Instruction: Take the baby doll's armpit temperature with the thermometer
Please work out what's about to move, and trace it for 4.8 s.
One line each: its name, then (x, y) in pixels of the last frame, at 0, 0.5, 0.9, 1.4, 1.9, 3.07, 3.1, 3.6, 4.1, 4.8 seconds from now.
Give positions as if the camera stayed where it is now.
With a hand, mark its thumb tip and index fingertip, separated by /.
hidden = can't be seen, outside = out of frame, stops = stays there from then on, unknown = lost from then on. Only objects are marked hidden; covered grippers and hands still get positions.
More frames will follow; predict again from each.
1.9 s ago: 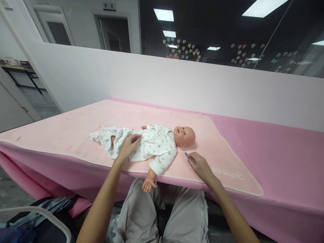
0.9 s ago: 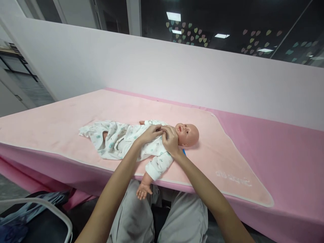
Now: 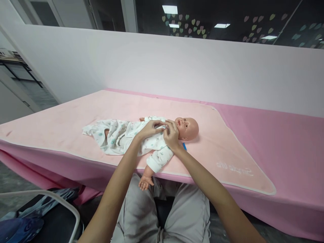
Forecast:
left hand: (165, 129)/(167, 126) (164, 129)/(166, 127) (153, 130)/(156, 130) (151, 130)/(152, 130) (152, 133)/(154, 132) (154, 133)/(154, 131) (154, 133)/(154, 131) (154, 132)/(151, 132) (140, 138)/(140, 135) (139, 136)/(139, 137)
right hand: (168, 128)/(162, 123) (168, 130)/(160, 126) (169, 131)/(160, 127) (163, 130)/(159, 126) (160, 130)/(158, 130) stops

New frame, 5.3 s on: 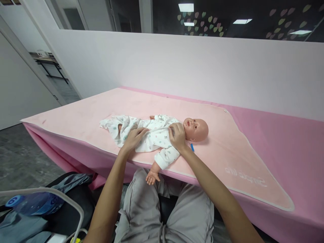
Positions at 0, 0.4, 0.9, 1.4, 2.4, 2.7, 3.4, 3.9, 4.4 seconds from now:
glass thermometer with blue end: (192, 148) (192, 148) (192, 148) (192, 148) (193, 149) (195, 156) (171, 116) (171, 120) hidden
left hand: (149, 131)/(150, 133) (150, 134)/(150, 132) (149, 134)/(151, 133) (148, 132)/(150, 131) (164, 113)/(166, 117) (175, 129)/(176, 127) (164, 113)/(166, 112) (162, 112)/(163, 111) (164, 114)/(165, 114)
right hand: (170, 129)/(168, 129) (170, 128)/(168, 130) (170, 128)/(168, 130) (170, 129)/(168, 130) (197, 150)/(195, 144) (198, 163)/(197, 159) (171, 114)/(169, 114) (173, 118)/(170, 117) (171, 120)/(166, 117)

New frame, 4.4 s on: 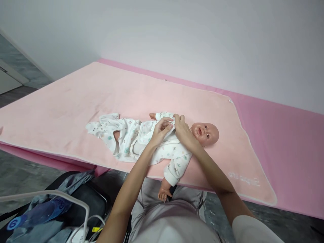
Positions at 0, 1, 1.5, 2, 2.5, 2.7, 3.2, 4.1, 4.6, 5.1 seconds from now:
left hand: (174, 126)/(174, 122) (171, 116)/(167, 118) stops
right hand: (179, 126)/(173, 122) (184, 147)/(182, 139) (208, 124)/(204, 123) (217, 123)/(207, 121) (216, 124)/(204, 123) (219, 124)/(207, 122) (217, 124)/(205, 123) (216, 124)/(206, 123) (215, 125)/(206, 123) (213, 125)/(205, 122)

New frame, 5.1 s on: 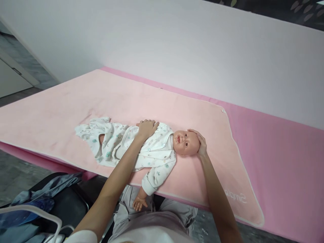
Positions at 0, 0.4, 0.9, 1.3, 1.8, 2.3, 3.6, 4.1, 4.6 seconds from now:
glass thermometer with blue end: hidden hidden hidden hidden hidden (170, 134) (172, 114) (173, 117) (165, 136)
left hand: (158, 123)/(155, 126) (158, 122)/(154, 126) (157, 122)/(156, 123) (164, 147)/(163, 143) (161, 127)/(161, 130) (163, 142)/(164, 145) (157, 110)/(158, 111) (155, 114)/(158, 111) (141, 128)/(151, 118)
right hand: (197, 134)/(190, 130) (197, 134)/(190, 131) (198, 134)/(191, 130) (204, 132)/(199, 128) (166, 133)/(164, 132) (185, 131)/(181, 136) (190, 121)/(186, 124) (194, 124)/(188, 129) (196, 136)/(190, 160)

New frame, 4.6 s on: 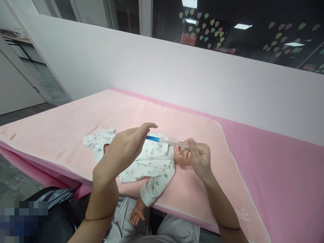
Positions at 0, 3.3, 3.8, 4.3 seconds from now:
glass thermometer with blue end: (165, 141) (178, 166) hidden hidden
doll's white patterned top: (152, 162) (150, 157) stops
left hand: (147, 134)/(154, 127) (152, 172)/(154, 154) (166, 155)/(169, 155) (165, 159)/(168, 154)
right hand: (189, 140)/(186, 162) (170, 175)/(169, 169) (169, 160)/(165, 158) (167, 158)/(165, 156)

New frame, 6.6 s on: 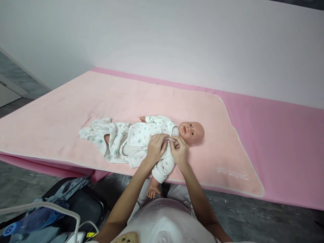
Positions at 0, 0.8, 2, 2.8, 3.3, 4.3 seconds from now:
left hand: (167, 141)/(170, 137) (169, 141)/(170, 138) (168, 139)/(170, 138) (166, 140)/(170, 138) (166, 138)/(168, 140) (157, 149)/(157, 140)
right hand: (172, 140)/(170, 139) (172, 141)/(170, 138) (173, 140)/(170, 139) (171, 142)/(170, 138) (171, 142)/(169, 141) (163, 147)/(156, 143)

